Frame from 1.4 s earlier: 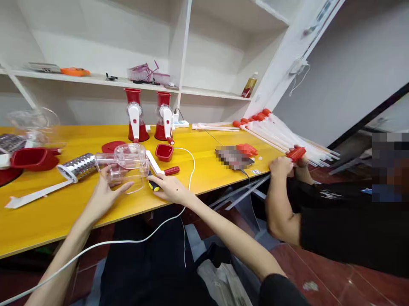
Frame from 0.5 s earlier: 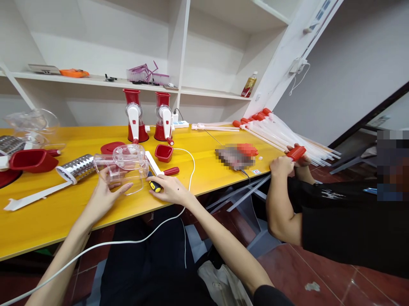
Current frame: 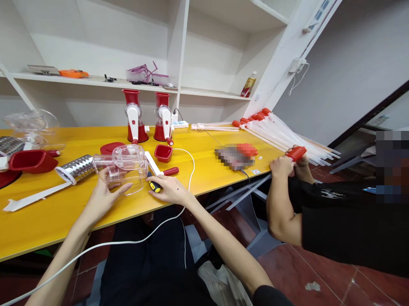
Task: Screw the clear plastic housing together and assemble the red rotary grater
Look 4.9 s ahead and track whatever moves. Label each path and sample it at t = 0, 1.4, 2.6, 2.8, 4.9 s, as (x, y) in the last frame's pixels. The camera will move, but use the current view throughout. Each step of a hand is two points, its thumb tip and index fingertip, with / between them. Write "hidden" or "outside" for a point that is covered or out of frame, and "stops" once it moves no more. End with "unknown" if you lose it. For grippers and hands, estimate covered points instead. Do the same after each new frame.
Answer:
black and yellow screwdriver: (153, 185) (154, 185) (141, 83) (137, 86) (121, 99)
left hand: (131, 183)/(116, 167) (132, 183)/(118, 167) (131, 175)/(116, 152) (133, 171)/(133, 155) (125, 175)/(124, 161)
right hand: (149, 192)/(147, 180) (150, 192)/(147, 180) (128, 9)/(155, 57) (123, 29)/(147, 64) (88, 31)/(123, 59)

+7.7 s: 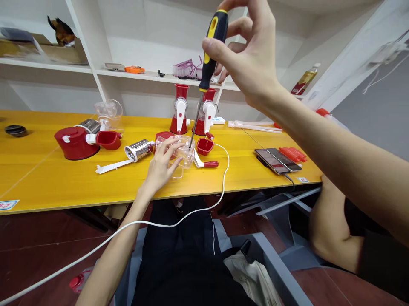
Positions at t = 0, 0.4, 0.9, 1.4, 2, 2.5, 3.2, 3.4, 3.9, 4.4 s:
right hand: (211, 50)/(222, 16) (210, 49)/(231, 25) (209, 49)/(216, 20) (218, 48)/(222, 11) (213, 47)/(217, 24) (202, 43)/(202, 19) (220, 42)/(214, 11) (210, 40)/(217, 13) (209, 41)/(217, 11) (215, 42)/(230, 17)

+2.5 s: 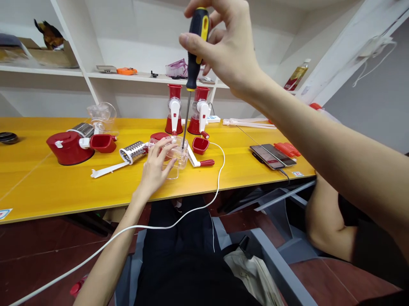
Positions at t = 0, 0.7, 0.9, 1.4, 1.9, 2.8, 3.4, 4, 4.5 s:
right hand: (188, 44)/(186, 19) (205, 42)/(197, 11) (195, 41)/(200, 13) (194, 41)/(199, 12) (199, 43)/(212, 17) (207, 37)/(201, 10) (209, 38)/(205, 10) (208, 38)/(207, 14) (207, 42)/(202, 11)

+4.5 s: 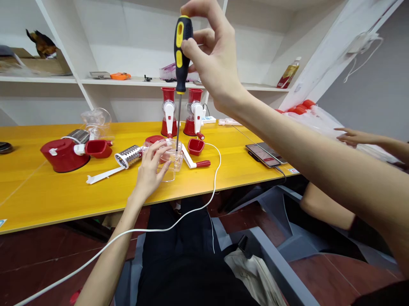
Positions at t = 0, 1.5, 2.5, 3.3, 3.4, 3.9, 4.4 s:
right hand: (191, 50)/(184, 20) (189, 51)/(185, 19) (189, 64)/(176, 16) (191, 64)/(181, 15) (190, 64)/(181, 17) (188, 64)/(178, 21) (182, 65)/(176, 19)

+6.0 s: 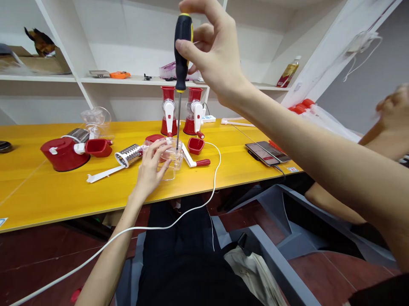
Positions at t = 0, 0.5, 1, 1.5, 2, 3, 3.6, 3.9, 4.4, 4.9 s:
black and yellow screwdriver: (181, 83) (181, 82) (218, 72) (222, 88) (219, 95) (221, 96) (219, 95) (224, 79) (224, 103) (227, 101)
left hand: (171, 160)/(172, 147) (171, 160)/(172, 147) (174, 161)/(164, 140) (178, 155)/(169, 133) (175, 157)/(170, 136) (175, 155)/(173, 141) (176, 154)/(172, 141) (174, 146)/(173, 137) (172, 162)/(171, 139) (173, 161)/(172, 145)
right hand: (185, 52)/(180, 14) (188, 49)/(184, 15) (242, 35)/(252, 19) (241, 58)/(248, 49) (238, 62)/(245, 62) (239, 63)/(248, 64) (238, 59)/(248, 58) (244, 40)/(261, 35) (249, 77)/(251, 85) (262, 63)/(264, 72)

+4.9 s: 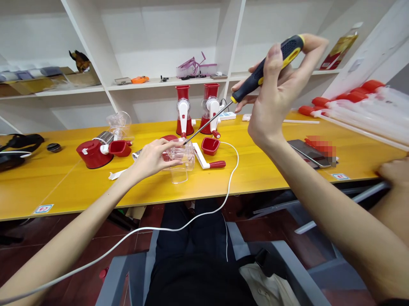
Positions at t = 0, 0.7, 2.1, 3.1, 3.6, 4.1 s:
black and yellow screwdriver: (238, 95) (238, 116) (221, 150) stops
left hand: (182, 163)/(182, 146) (183, 164)/(184, 142) (180, 152)/(181, 141) (181, 162)/(184, 139) (179, 162)/(176, 138) (176, 162)/(168, 148)
right hand: (283, 41)/(287, 54) (276, 90)/(267, 104) (244, 138)/(232, 144) stops

